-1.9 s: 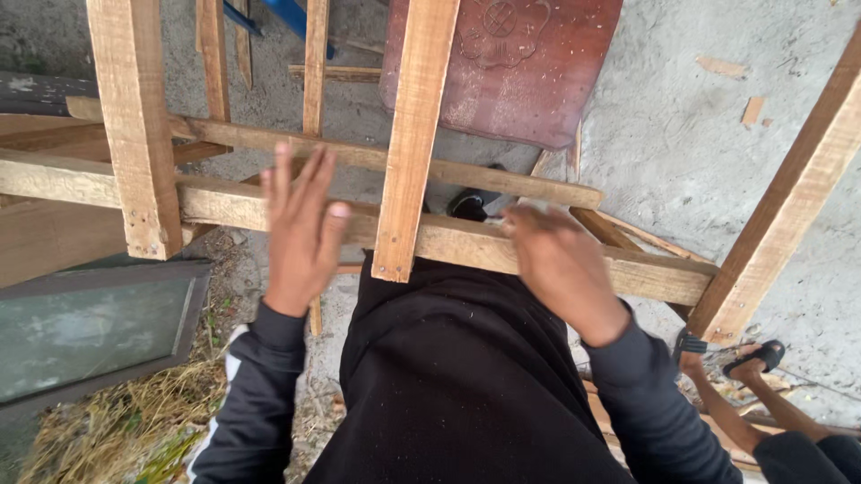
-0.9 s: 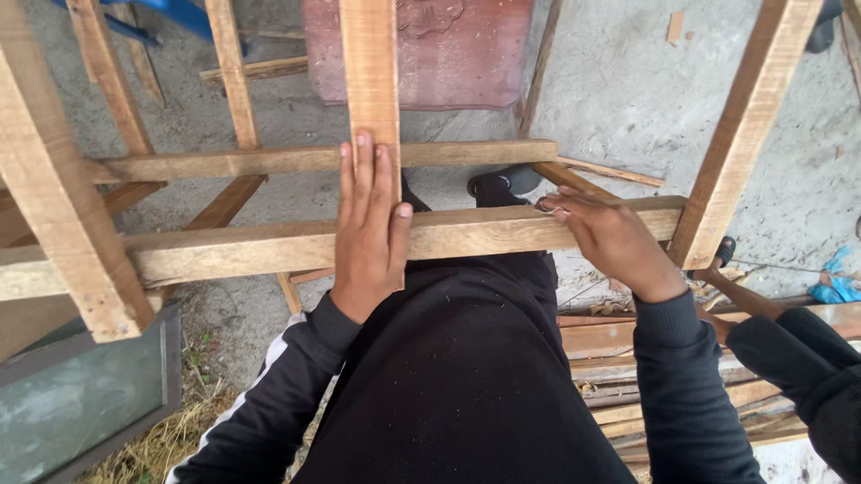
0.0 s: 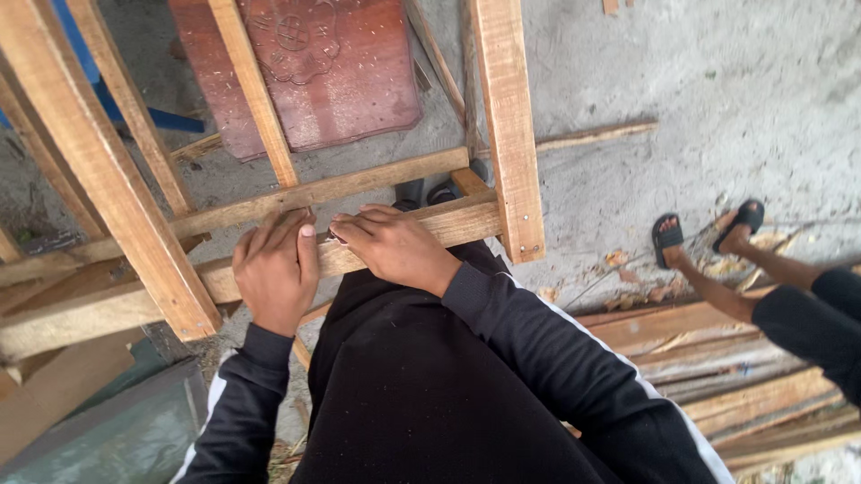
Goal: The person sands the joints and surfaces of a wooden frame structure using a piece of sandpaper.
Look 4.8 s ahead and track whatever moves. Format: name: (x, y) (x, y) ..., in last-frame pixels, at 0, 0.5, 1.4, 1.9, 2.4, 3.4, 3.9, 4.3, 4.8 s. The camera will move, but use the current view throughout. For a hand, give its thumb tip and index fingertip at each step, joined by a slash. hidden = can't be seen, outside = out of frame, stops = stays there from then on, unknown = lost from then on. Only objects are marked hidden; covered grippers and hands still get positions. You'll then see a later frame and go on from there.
folded piece of reddish-brown sandpaper: (334, 238) (340, 220) (399, 176) (413, 190) (356, 190) (250, 379) (285, 305) (254, 369) (212, 325)
left hand: (305, 229)/(307, 218) (316, 212)/(319, 208) (315, 168)/(312, 155) (297, 149)/(286, 133) (305, 220)/(295, 202) (209, 450)/(237, 458) (204, 451)/(225, 458) (221, 479)/(215, 467) (193, 405)/(190, 396)
right hand: (351, 247)/(340, 229) (356, 230)/(349, 211) (412, 185)/(412, 187) (428, 175)/(434, 179) (364, 181)/(360, 185) (256, 375)/(262, 372) (290, 310)/(290, 312) (264, 371)/(273, 366) (213, 326)/(229, 311)

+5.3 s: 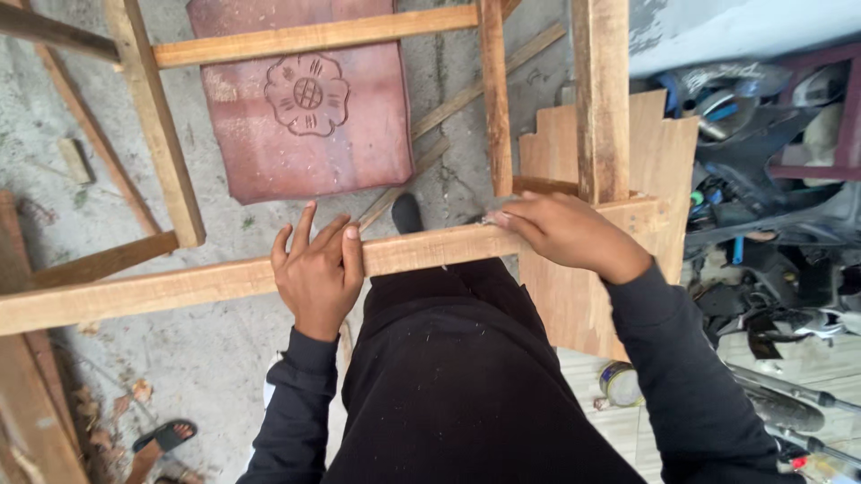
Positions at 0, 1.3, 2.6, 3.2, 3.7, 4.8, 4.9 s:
folded piece of reddish-brown sandpaper: (490, 219) hidden (487, 171) (478, 70) (469, 51) outside outside
left hand: (347, 228)/(351, 227) (376, 299)/(381, 300) (501, 233)/(486, 233) (477, 248)/(500, 252) (473, 135)/(451, 152) outside/(393, 45) outside/(390, 41)
right hand: (494, 222)/(489, 221) (424, 216)/(421, 218) (490, 166)/(483, 171) (464, 40)/(452, 74) (482, 1)/(470, 59) outside outside

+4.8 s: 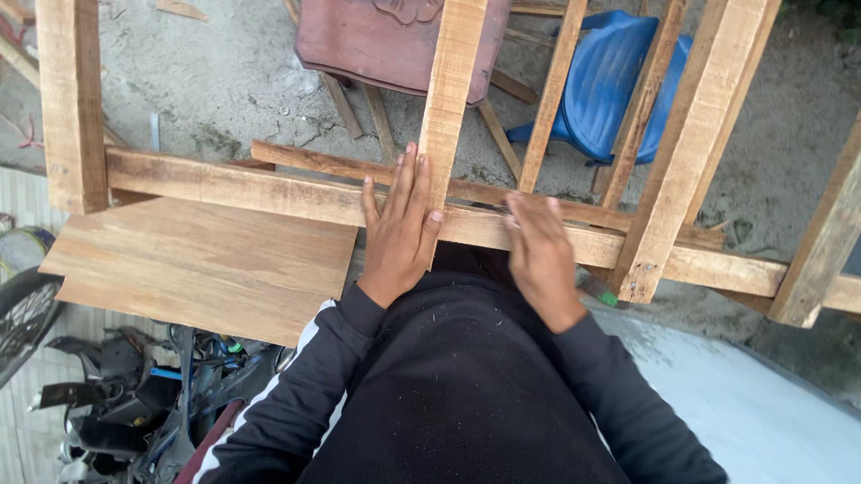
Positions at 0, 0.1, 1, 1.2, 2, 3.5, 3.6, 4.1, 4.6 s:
folded piece of reddish-brown sandpaper: (511, 219) (475, 213) (583, 228) (650, 211) (630, 223) hidden (784, 204) (819, 235) (845, 242)
left hand: (434, 209)/(422, 156) (436, 207)/(425, 155) (556, 205)/(544, 197) (564, 198)/(541, 209) (573, 188)/(560, 187) (709, 222)/(699, 186) (716, 223)/(707, 185) (733, 208)/(723, 181) (852, 208)/outside
right hand: (505, 222)/(502, 201) (482, 218)/(480, 197) (612, 235)/(592, 220) (663, 237)/(658, 208) (629, 242)/(628, 225) (813, 217)/(814, 193) (782, 237)/(787, 212) (802, 256)/(809, 248) (844, 256)/(859, 236)

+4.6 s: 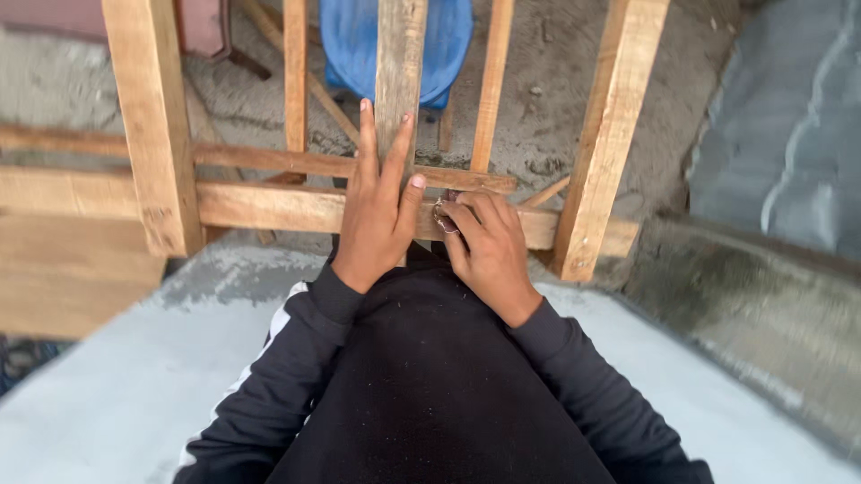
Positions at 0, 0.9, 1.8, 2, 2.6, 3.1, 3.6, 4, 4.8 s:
folded piece of reddish-brown sandpaper: (444, 212) (463, 216) (570, 164) (579, 161) (608, 81) outside outside outside outside
left hand: (417, 175)/(408, 117) (429, 167)/(422, 114) (569, 187)/(512, 161) (557, 175)/(511, 154) (564, 176)/(531, 163) (568, 66)/(526, 78) (552, 52)/(527, 68) (542, 15)/(554, 37) (537, 17)/(562, 41)
right hand: (451, 227)/(450, 206) (501, 232)/(475, 218) (578, 163)/(561, 153) (585, 173)/(567, 152) (621, 82)/(603, 83) outside outside outside outside

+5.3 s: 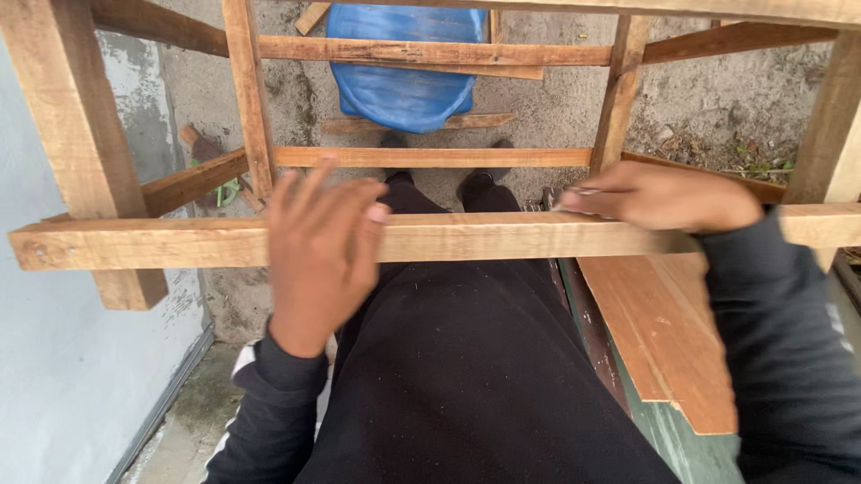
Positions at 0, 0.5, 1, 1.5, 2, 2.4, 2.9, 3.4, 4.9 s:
folded piece of reddish-brown sandpaper: (568, 198) (627, 183) (691, 173) (699, 187) (673, 186) (671, 177) (681, 163) (775, 158) (749, 149)
left hand: (379, 204)/(381, 192) (532, 180)/(500, 212) (539, 167)/(509, 203) (547, 168)/(513, 204) (572, 172)/(528, 211) (575, 178)/(541, 200) (684, 147)/(651, 144) (693, 125)/(662, 135) (778, 116)/(730, 152)
right hand: (562, 204)/(553, 212) (620, 189)/(647, 214) (708, 176)/(676, 179) (691, 177)/(695, 145) (675, 207)/(662, 193) (673, 193)/(638, 199) (701, 161)/(713, 194) (781, 128)/(752, 171) (771, 168)/(754, 165)

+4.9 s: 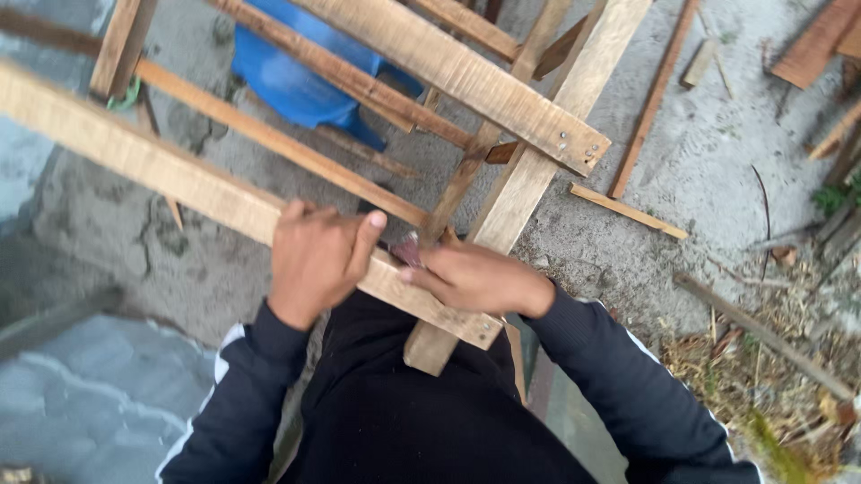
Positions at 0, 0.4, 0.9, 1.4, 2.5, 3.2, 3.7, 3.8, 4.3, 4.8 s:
folded piece of reddish-brown sandpaper: (408, 251) (478, 248) (501, 219) (486, 260) (485, 261) (482, 280) (539, 129) (514, 118) (583, 63) (551, 70)
left hand: (386, 214)/(367, 235) (401, 220)/(379, 231) (401, 219)/(381, 234) (397, 220)/(378, 233) (476, 281)/(457, 249) (473, 292)/(450, 260) (538, 194)/(504, 164) (541, 164)/(499, 138) (545, 107)/(510, 77) (539, 97)/(522, 50)
right hand: (403, 275)/(417, 274) (485, 266)/(468, 232) (491, 269)/(474, 229) (493, 271)/(470, 227) (499, 274)/(478, 238) (495, 288)/(460, 267) (551, 154)/(515, 120) (536, 141)/(497, 106) (587, 85)/(558, 50) (573, 88)/(540, 68)

